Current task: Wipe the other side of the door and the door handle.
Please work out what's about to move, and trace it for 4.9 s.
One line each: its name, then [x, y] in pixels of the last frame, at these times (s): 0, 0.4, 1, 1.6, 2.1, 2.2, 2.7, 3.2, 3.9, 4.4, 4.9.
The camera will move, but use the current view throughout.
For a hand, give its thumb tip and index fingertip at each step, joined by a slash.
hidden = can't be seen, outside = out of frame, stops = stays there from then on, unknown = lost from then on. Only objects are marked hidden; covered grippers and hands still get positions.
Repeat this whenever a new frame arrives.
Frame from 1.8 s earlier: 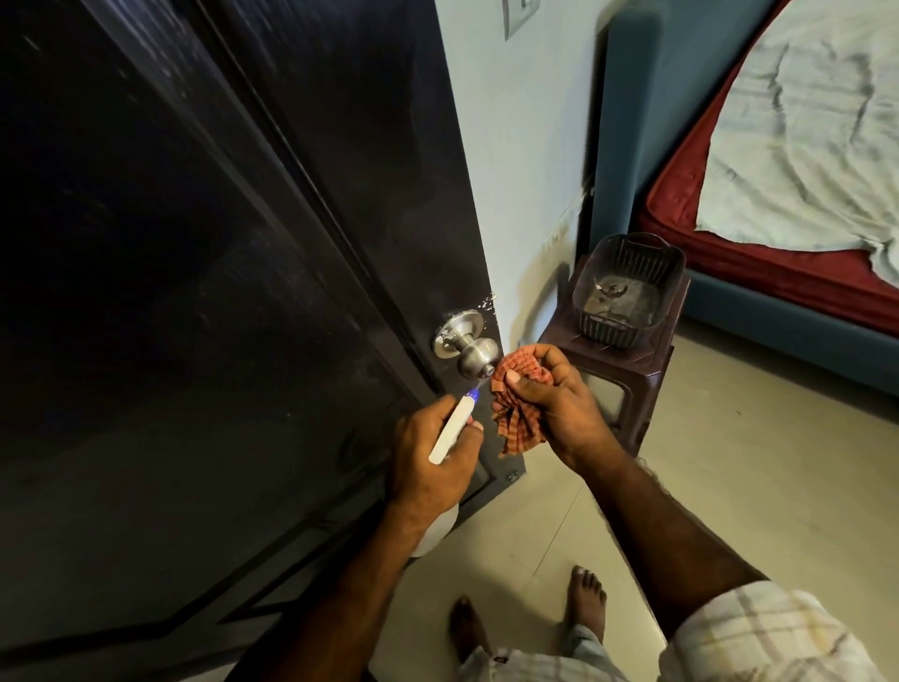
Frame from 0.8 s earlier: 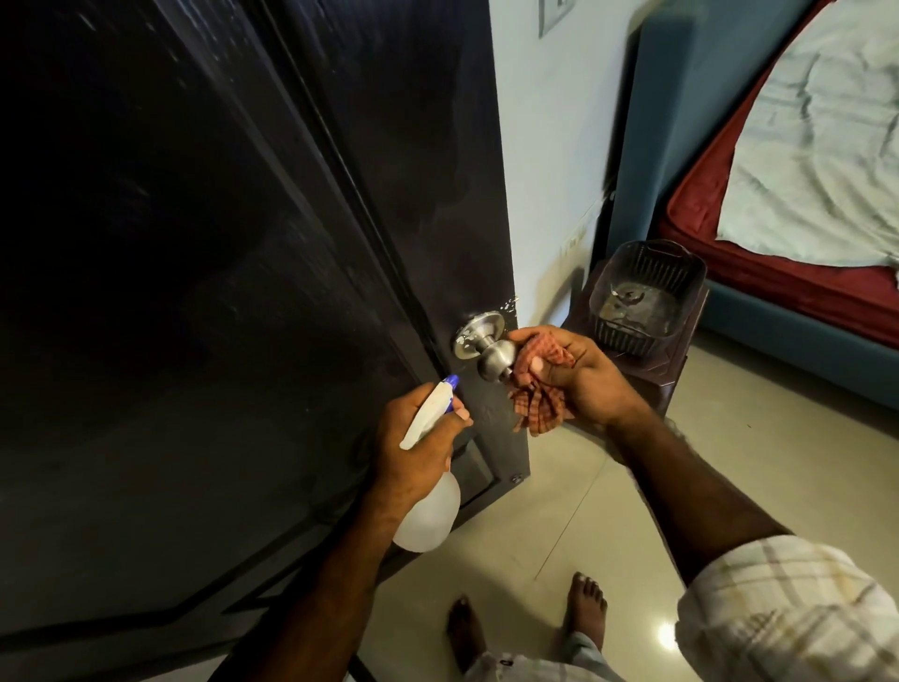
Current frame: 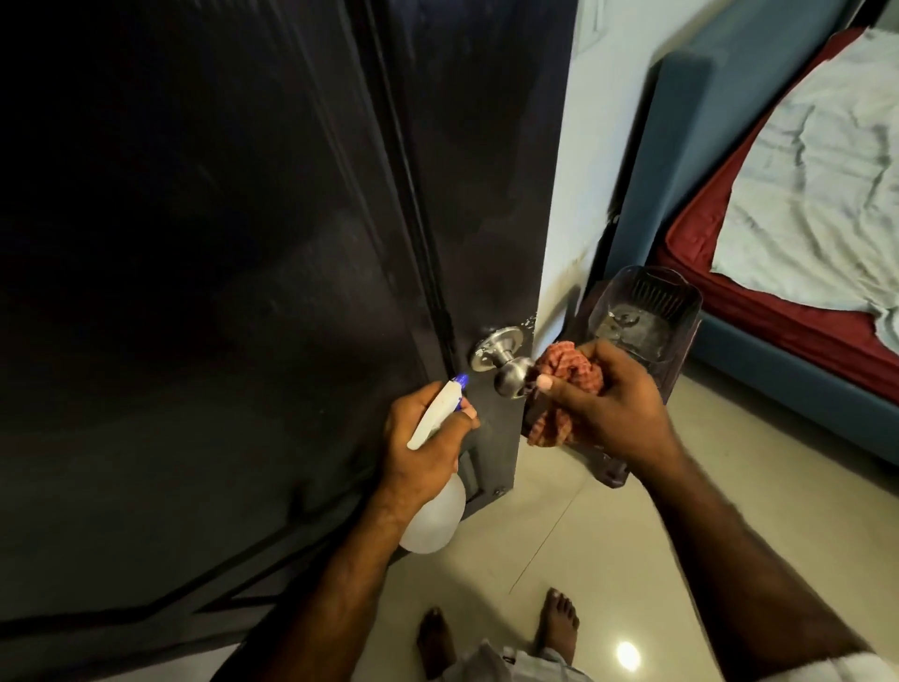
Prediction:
translucent spray bottle with blue nozzle: [434, 481] [425, 486] [402, 494] [404, 496] [406, 490] [404, 497] [416, 483] [388, 494] [402, 488] [411, 479] [389, 476]
orange checked cloth: [562, 388] [519, 324] [484, 340] [494, 338] [478, 350] [493, 347] [511, 362] [484, 340] [473, 382] [485, 324] [473, 367]
dark wooden door with steel knob: [267, 309] [247, 314] [223, 317] [235, 329] [252, 334] [248, 343] [253, 328] [244, 330] [247, 329] [268, 312] [235, 307]
left hand: [468, 405]/[471, 419] [461, 416]/[449, 414] [425, 424]/[425, 422] [422, 419]/[420, 417] [424, 412]/[429, 417] [426, 417]/[432, 415] [443, 405]/[443, 421] [415, 403]/[418, 404] [431, 397]/[433, 408] [441, 393]/[439, 395] [416, 391]/[412, 392]
right hand: [544, 380]/[567, 366] [508, 327]/[540, 296] [454, 351]/[487, 341] [474, 342]/[492, 322] [466, 378]/[482, 347] [470, 349]/[494, 344] [524, 334]/[496, 342] [482, 386]/[464, 362] [500, 326]/[471, 344] [481, 369]/[463, 355] [497, 323]/[464, 342]

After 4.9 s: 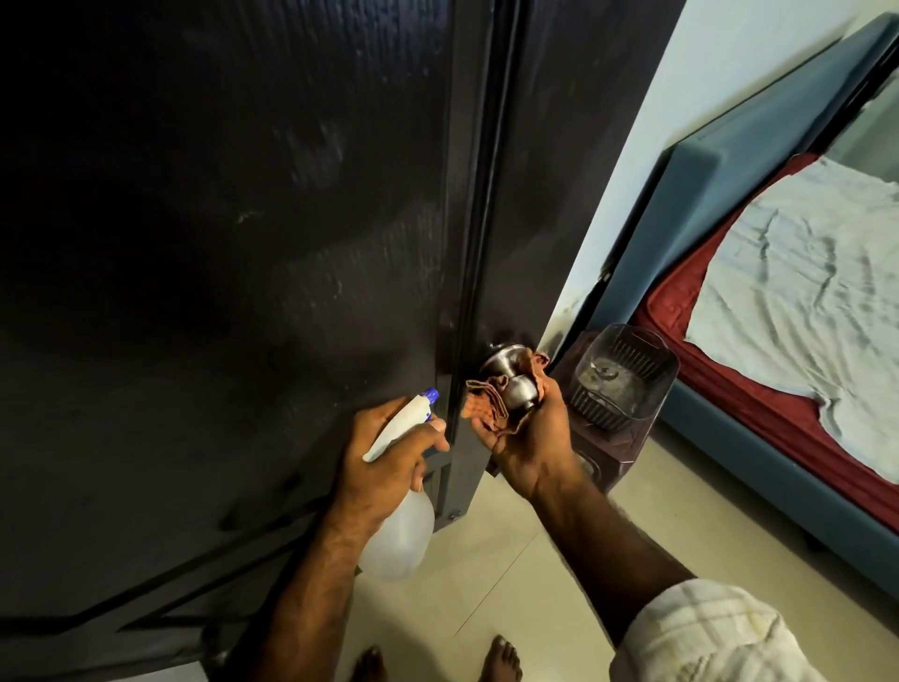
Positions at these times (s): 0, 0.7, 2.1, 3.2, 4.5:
translucent spray bottle with blue nozzle: [399, 506] [411, 488] [402, 481] [399, 485] [424, 474]
orange checked cloth: [492, 404] [489, 363] [497, 393] [531, 353] [517, 335]
dark wooden door with steel knob: [288, 309] [289, 297] [273, 302] [269, 300] [239, 223]
left hand: [439, 421]/[430, 421] [443, 407]/[436, 413] [447, 395]/[449, 404] [447, 395]/[448, 410] [453, 382]/[445, 383]
right hand: [522, 363]/[485, 377] [481, 392]/[492, 362] [518, 352]/[490, 368] [518, 355]/[516, 353] [513, 336]/[520, 320]

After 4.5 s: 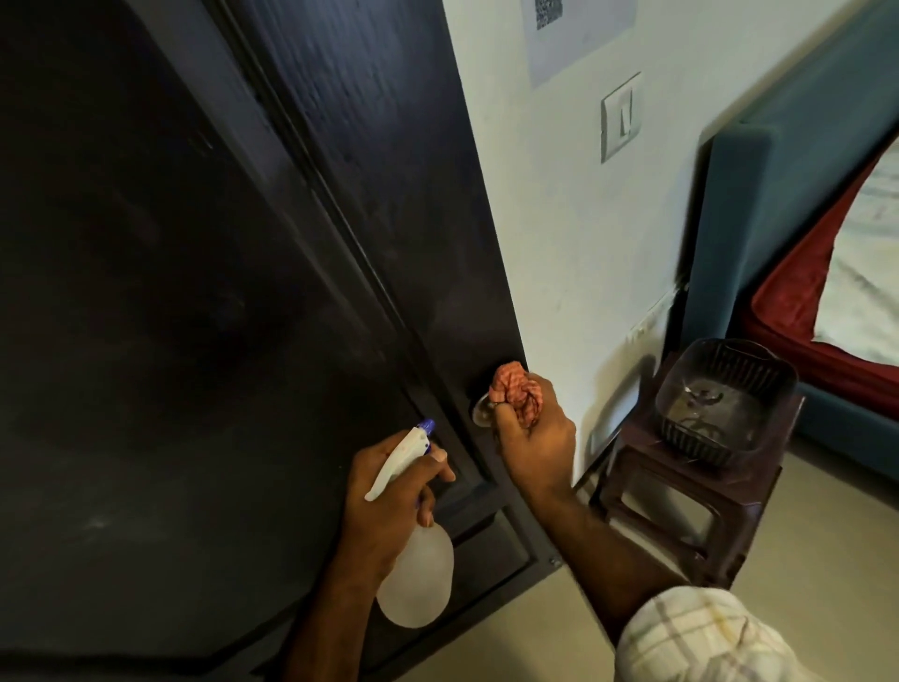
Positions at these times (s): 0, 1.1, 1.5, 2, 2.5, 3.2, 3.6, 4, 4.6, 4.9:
translucent spray bottle with blue nozzle: [414, 546] [413, 525] [402, 523] [413, 513] [398, 537] [383, 560] [389, 560] [398, 559] [402, 546] [394, 550]
orange checked cloth: [515, 392] [524, 394] [501, 410] [511, 401] [532, 414] [539, 422] [522, 428] [524, 435] [546, 461] [505, 463]
dark wooden door with steel knob: [253, 352] [250, 330] [252, 343] [267, 328] [264, 354] [256, 381] [249, 391] [251, 383] [264, 368] [266, 365]
left hand: [437, 453]/[435, 454] [425, 435]/[430, 447] [411, 433]/[415, 442] [426, 426]/[430, 433] [421, 449]/[426, 462] [413, 471]/[418, 481] [418, 464]/[423, 471] [426, 465]/[433, 473] [431, 455]/[438, 469] [424, 461]/[430, 470]
right hand: [505, 396]/[522, 376] [492, 410]/[520, 392] [485, 424]/[508, 383] [484, 425]/[519, 385] [501, 432]/[520, 411] [502, 441]/[525, 420] [502, 453]/[528, 413] [525, 447]/[523, 412] [560, 438]/[537, 436] [534, 447]/[492, 446]

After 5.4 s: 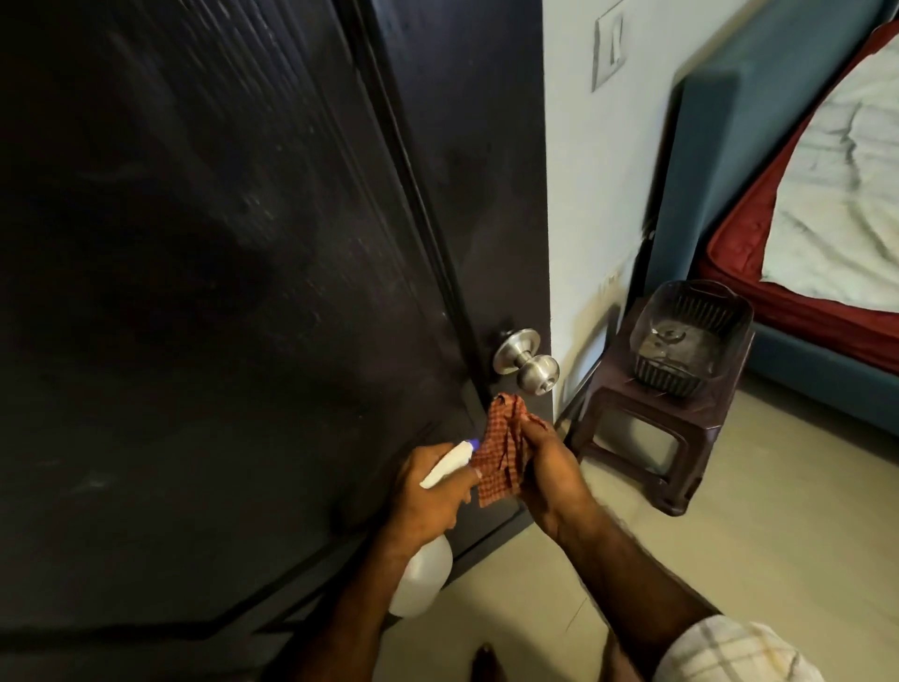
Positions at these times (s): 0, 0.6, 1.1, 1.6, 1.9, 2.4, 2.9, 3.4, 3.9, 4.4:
translucent spray bottle with blue nozzle: [426, 548] [379, 525] [381, 508] [382, 487] [386, 485] [395, 484] [402, 476] [392, 464] [381, 468] [391, 462]
orange checked cloth: [501, 447] [477, 388] [461, 396] [453, 352] [457, 303] [510, 273] [510, 298] [470, 285] [460, 341] [469, 301]
dark wooden door with steel knob: [267, 316] [267, 316] [262, 302] [252, 302] [250, 310] [234, 310] [232, 289] [216, 283] [207, 286] [221, 292]
left hand: [472, 471]/[471, 481] [411, 442]/[410, 445] [413, 429]/[411, 434] [410, 409]/[412, 414] [410, 405]/[413, 410] [420, 402]/[414, 392] [428, 394]/[422, 383] [414, 384]/[402, 375] [401, 388]/[394, 376] [410, 383]/[407, 378]
right hand: [528, 422]/[508, 422] [478, 403]/[485, 386] [469, 416]/[473, 386] [451, 376]/[458, 338] [458, 337]/[443, 321] [511, 297]/[506, 267] [519, 280]/[496, 302] [445, 302]/[452, 293] [483, 298]/[447, 315] [458, 341]/[465, 304]

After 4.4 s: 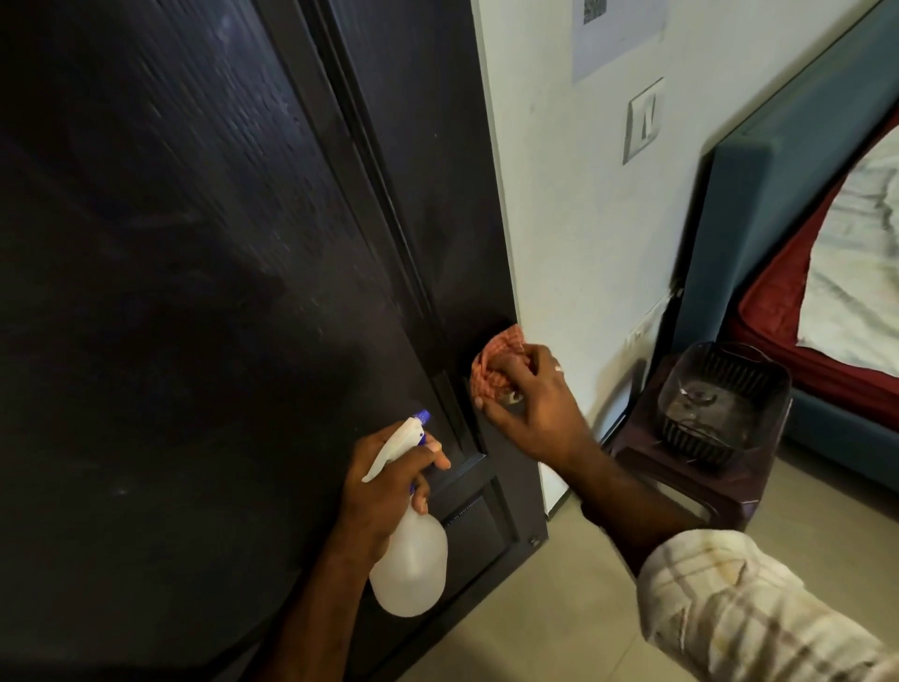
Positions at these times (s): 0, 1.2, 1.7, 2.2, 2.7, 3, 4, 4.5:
translucent spray bottle with blue nozzle: [409, 532] [399, 533] [394, 532] [401, 538] [400, 534] [407, 526] [390, 526] [387, 522]
orange checked cloth: [496, 363] [503, 374] [497, 373] [504, 371] [513, 373] [515, 408] [479, 352] [479, 308]
dark wooden door with steel knob: [256, 345] [251, 351] [241, 357] [242, 359] [246, 350] [251, 344] [243, 345] [227, 344]
left hand: [433, 447]/[430, 441] [422, 447]/[419, 445] [417, 445]/[415, 448] [425, 449]/[424, 451] [426, 446]/[424, 447] [433, 440]/[426, 436] [410, 442]/[407, 442] [408, 436]/[407, 437]
right hand: [483, 403]/[492, 365] [505, 425]/[499, 413] [498, 408]/[501, 349] [504, 408]/[503, 348] [502, 401]/[507, 352] [524, 350]/[502, 376] [482, 364]/[481, 347] [480, 312]/[485, 282]

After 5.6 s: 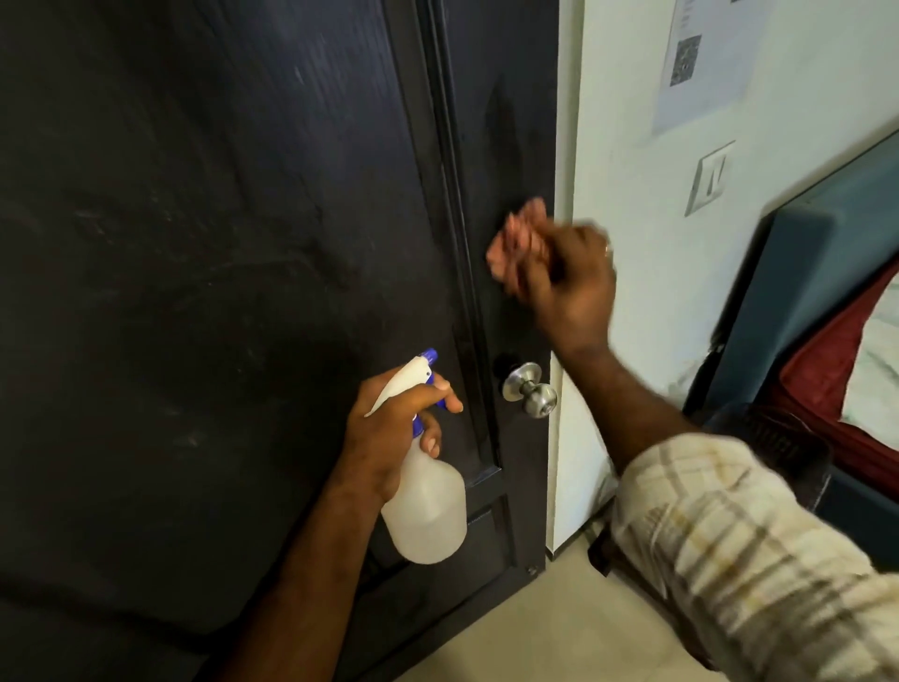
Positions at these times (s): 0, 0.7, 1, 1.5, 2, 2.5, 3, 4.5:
translucent spray bottle with blue nozzle: [421, 478] [419, 497] [416, 506] [416, 513] [424, 503] [464, 501] [488, 509] [537, 480]
orange checked cloth: [517, 246] [505, 365] [517, 376] [510, 421] [520, 387] [545, 400] [546, 399] [548, 450]
dark wooden door with steel knob: [274, 340] [275, 346] [271, 345] [286, 343] [299, 341] [315, 347] [328, 352] [336, 333]
left hand: [437, 388]/[445, 397] [443, 408]/[447, 422] [435, 417]/[444, 429] [439, 427]/[442, 434] [446, 419]/[449, 427] [483, 414]/[477, 410] [506, 421]/[487, 411] [521, 401]/[530, 400]
right hand: [530, 256]/[536, 225] [503, 373]/[518, 354] [522, 357]/[527, 352] [526, 399]/[486, 399] [516, 413]/[518, 377] [540, 404]/[554, 378] [543, 408]/[548, 387] [552, 384]/[528, 408]

